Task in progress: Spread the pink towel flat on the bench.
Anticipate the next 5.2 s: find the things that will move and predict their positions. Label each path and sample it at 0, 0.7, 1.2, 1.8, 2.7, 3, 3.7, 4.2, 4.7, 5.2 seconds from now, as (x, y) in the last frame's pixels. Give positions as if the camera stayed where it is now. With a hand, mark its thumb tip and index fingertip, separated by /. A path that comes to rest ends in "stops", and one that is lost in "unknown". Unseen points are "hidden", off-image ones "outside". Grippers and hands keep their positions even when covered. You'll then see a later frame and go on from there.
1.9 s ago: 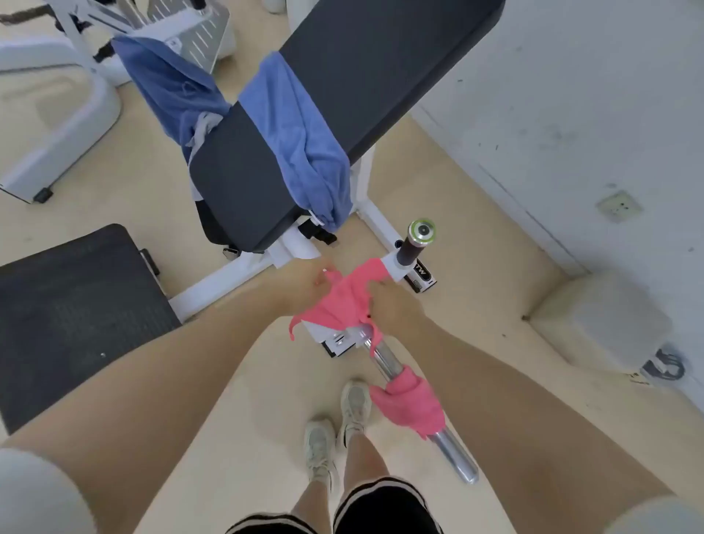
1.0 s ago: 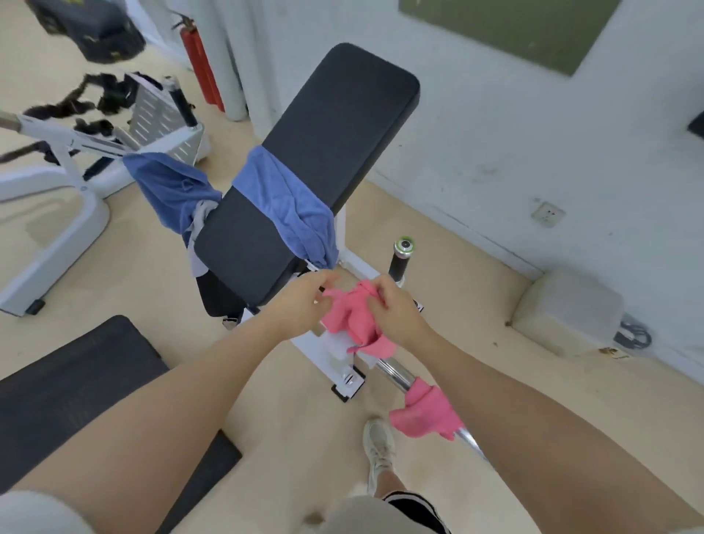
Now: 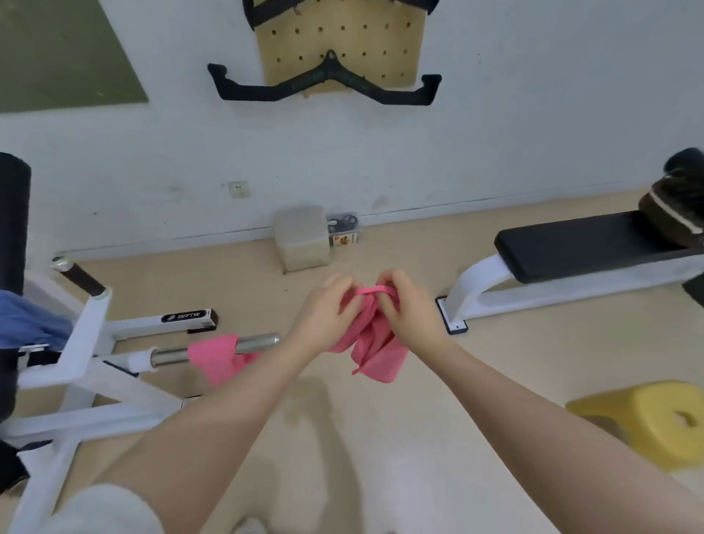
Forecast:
pink towel: (372, 333) (585, 236) (625, 185) (650, 178) (600, 238) (626, 239) (602, 266) (574, 257) (583, 242) (568, 254)
left hand: (366, 294)/(360, 299) (586, 201)/(597, 199) (628, 167)/(633, 159) (639, 152)/(647, 148) (580, 233)/(580, 235) (617, 232)/(614, 229) (578, 231)/(572, 236) (542, 230)/(533, 228) (534, 258)/(529, 258) (529, 242)/(530, 251)
right hand: (380, 291)/(378, 285) (612, 200)/(609, 204) (646, 159)/(643, 162) (666, 164)/(654, 165) (602, 223)/(603, 218) (634, 222)/(633, 222) (610, 224)/(603, 227) (584, 217)/(577, 218) (539, 256)/(529, 251) (528, 219)/(533, 218)

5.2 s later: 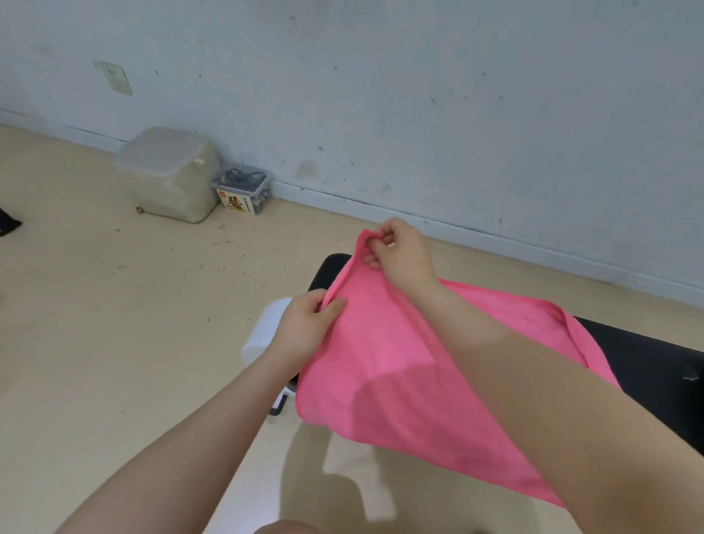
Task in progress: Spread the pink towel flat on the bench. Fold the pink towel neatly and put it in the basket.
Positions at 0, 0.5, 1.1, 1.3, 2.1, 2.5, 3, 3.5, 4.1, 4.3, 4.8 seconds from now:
pink towel: (424, 374) (405, 367) (415, 359) (424, 364) (465, 364) (466, 371) (476, 375) (447, 369) (465, 368) (483, 379) (481, 380)
left hand: (343, 298)/(336, 319) (309, 276)/(292, 252) (515, 389)/(525, 388) (528, 414)/(524, 370) (568, 420)/(532, 336) (604, 440)/(569, 367) (621, 417)/(576, 356) (539, 331)/(523, 291) (545, 393)/(516, 337) (661, 493)/(624, 418) (624, 479)/(623, 428)
right hand: (375, 244)/(372, 241) (361, 273)/(350, 228) (576, 389)/(563, 393) (541, 455)/(552, 407) (686, 330)/(689, 319) (699, 452)/outside (683, 423)/(676, 397) (558, 333)/(566, 303) outside outside outside

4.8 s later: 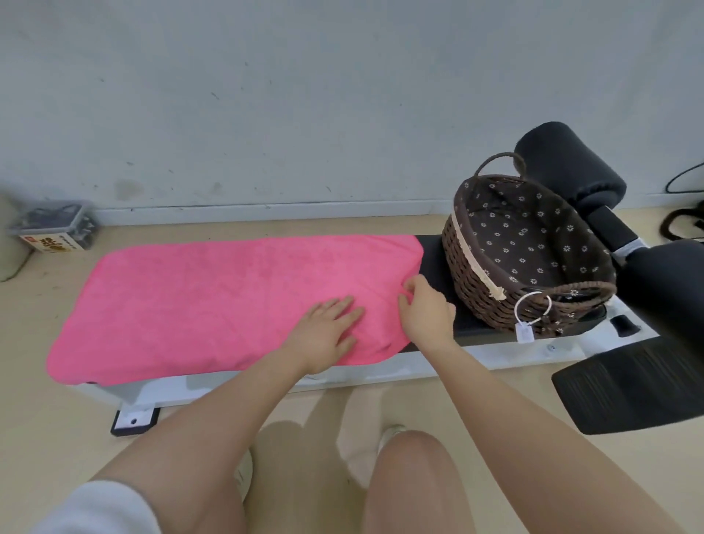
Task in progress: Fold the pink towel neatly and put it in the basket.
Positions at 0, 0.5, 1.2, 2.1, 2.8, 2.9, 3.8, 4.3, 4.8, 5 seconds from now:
pink towel: (244, 306) (183, 313) (172, 305) (171, 305) (184, 300) (182, 298) (195, 257) (275, 266) (285, 145) (296, 224)
left hand: (357, 334)/(362, 303) (108, 331)/(116, 306) (91, 333)/(90, 334) (83, 336)/(96, 339) (98, 321)/(116, 317) (96, 317)/(108, 314) (75, 218)/(75, 220) (161, 194)/(164, 186) (166, 131)/(175, 124) (201, 238)/(207, 239)
right hand: (405, 295)/(406, 291) (207, 291)/(197, 306) (136, 295)/(120, 290) (98, 330)/(75, 329) (109, 332)/(105, 329) (112, 330)/(98, 315) (330, 234)/(319, 226) (377, 165)/(368, 169) (390, 122)/(379, 116) (385, 206)/(374, 221)

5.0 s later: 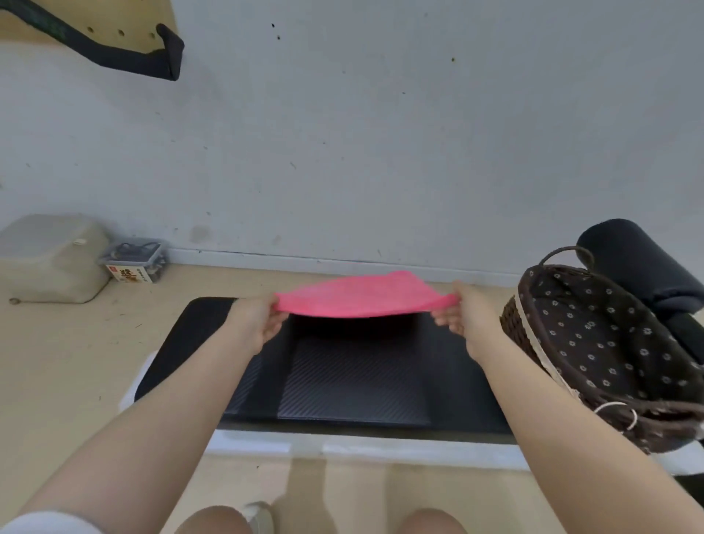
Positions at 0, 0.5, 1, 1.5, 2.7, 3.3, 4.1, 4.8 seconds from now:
pink towel: (368, 297) (357, 375) (353, 372) (351, 375) (351, 369) (360, 374) (358, 376) (368, 397)
left hand: (279, 299)/(283, 299) (266, 428)/(267, 439) (277, 326)/(274, 331) (303, 305)/(295, 297) (326, 326)/(313, 301) (320, 339)/(296, 312) (293, 424)/(278, 431) (268, 422)/(269, 422)
right hand: (453, 288)/(442, 301) (449, 427)/(453, 431) (379, 334)/(376, 344) (303, 305)/(298, 297) (323, 333)/(326, 306) (433, 346)/(453, 331) (434, 425)/(431, 435) (479, 426)/(480, 437)

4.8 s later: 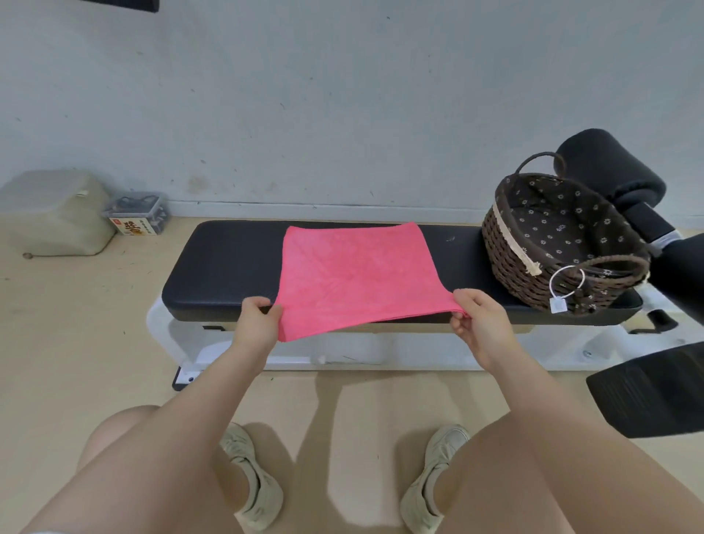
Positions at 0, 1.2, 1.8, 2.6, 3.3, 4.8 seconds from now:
pink towel: (361, 279) (362, 258) (358, 259) (352, 256) (355, 259) (321, 251)
left hand: (278, 303)/(279, 304) (298, 226)/(296, 241) (290, 226)/(286, 241) (343, 263)/(317, 231) (384, 260)/(366, 231) (301, 232)/(298, 228)
right hand: (454, 292)/(454, 299) (432, 228)/(426, 234) (422, 223)/(427, 235) (362, 251)/(369, 229) (417, 248)/(430, 256) (315, 240)/(308, 232)

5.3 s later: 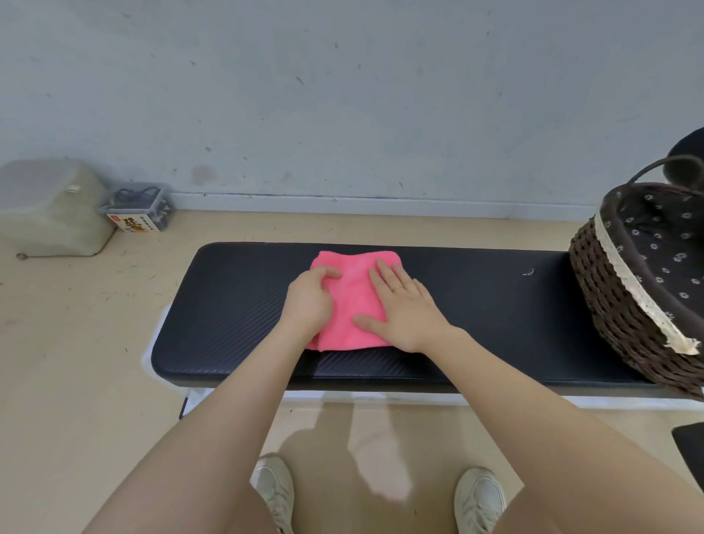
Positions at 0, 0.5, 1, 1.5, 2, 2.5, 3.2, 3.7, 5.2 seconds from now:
pink towel: (354, 301) (348, 301) (347, 304) (349, 304) (404, 309) (375, 311) (388, 310) (403, 315) (648, 251)
left hand: (315, 286)/(336, 267) (323, 286)/(320, 263) (356, 305)/(342, 260) (355, 343)/(329, 264) (410, 345)/(402, 271) (356, 299)/(372, 271) (356, 292)/(344, 255) (370, 320)/(378, 288) (617, 237)/(595, 207)
right hand: (355, 314)/(372, 263) (357, 298)/(366, 256) (347, 300)/(349, 264) (379, 306)/(401, 306) (435, 310)/(437, 304) (394, 327)/(376, 281) (409, 322)/(396, 291) (424, 342)/(449, 333) (663, 243)/(687, 233)

